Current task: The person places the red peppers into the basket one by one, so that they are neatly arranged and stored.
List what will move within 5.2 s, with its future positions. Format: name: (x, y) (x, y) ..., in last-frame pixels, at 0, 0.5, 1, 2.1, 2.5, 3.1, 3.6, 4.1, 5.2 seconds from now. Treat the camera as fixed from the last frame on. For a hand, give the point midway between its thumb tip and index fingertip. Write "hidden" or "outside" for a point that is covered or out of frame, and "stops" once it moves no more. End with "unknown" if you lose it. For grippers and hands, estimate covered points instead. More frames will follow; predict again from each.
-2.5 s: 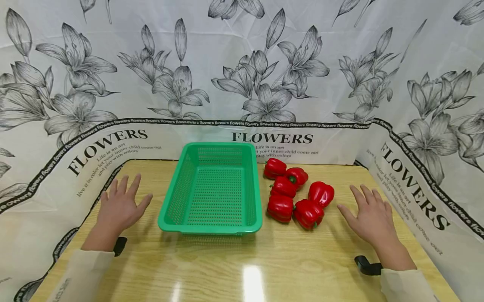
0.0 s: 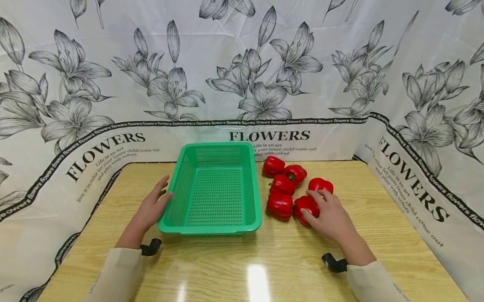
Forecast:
red bell pepper: (306, 210) (306, 209) (305, 209) (308, 204) (302, 199) (284, 192) (269, 187) (255, 185) (223, 180)
left hand: (178, 182) (180, 186) (183, 189) stops
right hand: (312, 201) (308, 205) (308, 207) (312, 202) (305, 197) (288, 190) (273, 185) (258, 182) (227, 176)

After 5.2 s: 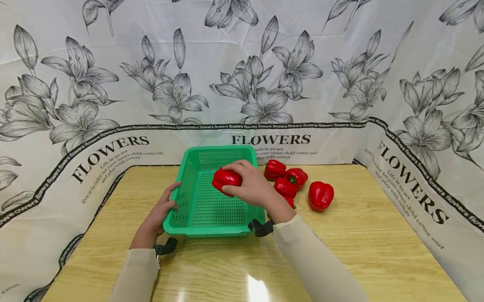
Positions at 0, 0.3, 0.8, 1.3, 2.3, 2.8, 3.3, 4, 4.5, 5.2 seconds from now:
red bell pepper: (228, 181) (222, 181) (217, 184) (211, 187) (206, 205) (200, 218) stops
right hand: (231, 178) (227, 176) (222, 179) (217, 182) (211, 200) (208, 198) (214, 192) (229, 185) (244, 175) (263, 173)

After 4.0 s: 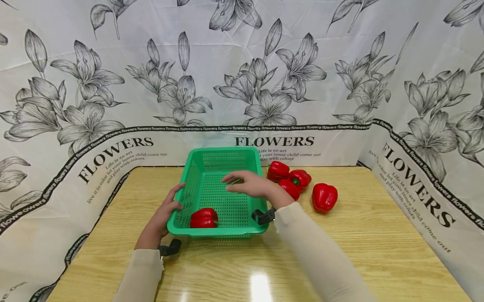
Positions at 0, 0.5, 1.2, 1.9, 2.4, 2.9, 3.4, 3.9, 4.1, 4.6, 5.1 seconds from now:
right hand: (232, 186) (248, 176) (266, 174) (280, 181) (294, 181) (306, 183) (316, 183) (321, 188) stops

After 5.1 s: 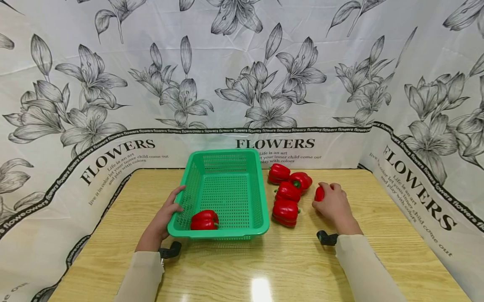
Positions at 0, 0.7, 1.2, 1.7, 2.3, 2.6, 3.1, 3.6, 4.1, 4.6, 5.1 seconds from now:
red bell pepper: (323, 195) (320, 188) (307, 178) (291, 175) (274, 177) (267, 180) (259, 184) (252, 190) (246, 197) (241, 204) (237, 206)
right hand: (324, 192) (323, 183) (310, 174) (292, 171) (276, 172) (270, 174) (261, 179) (253, 186) (248, 195) (241, 203) (237, 206)

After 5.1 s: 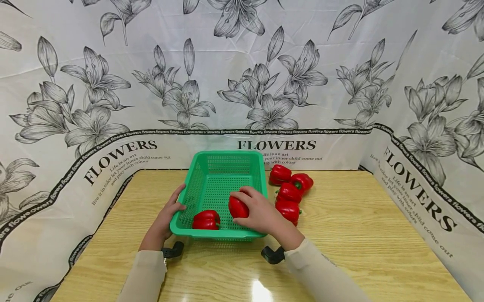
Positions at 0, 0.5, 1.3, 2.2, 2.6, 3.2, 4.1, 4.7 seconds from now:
red bell pepper: (240, 206) (238, 208) (238, 212) (237, 217) (241, 219) stops
right hand: (239, 206) (238, 208) (237, 212) (240, 209) (246, 203) (257, 196) (277, 193) (280, 199)

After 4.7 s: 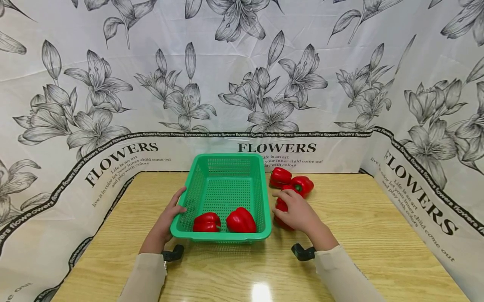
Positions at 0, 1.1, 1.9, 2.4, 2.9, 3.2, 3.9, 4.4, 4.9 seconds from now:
red bell pepper: (285, 216) (284, 214) (283, 217) (283, 217) (283, 215) (284, 214) (286, 206) (286, 202) (281, 196)
right hand: (280, 202) (285, 210) (285, 215) (285, 215) (286, 213) (286, 211) (290, 204) (289, 199) (284, 192)

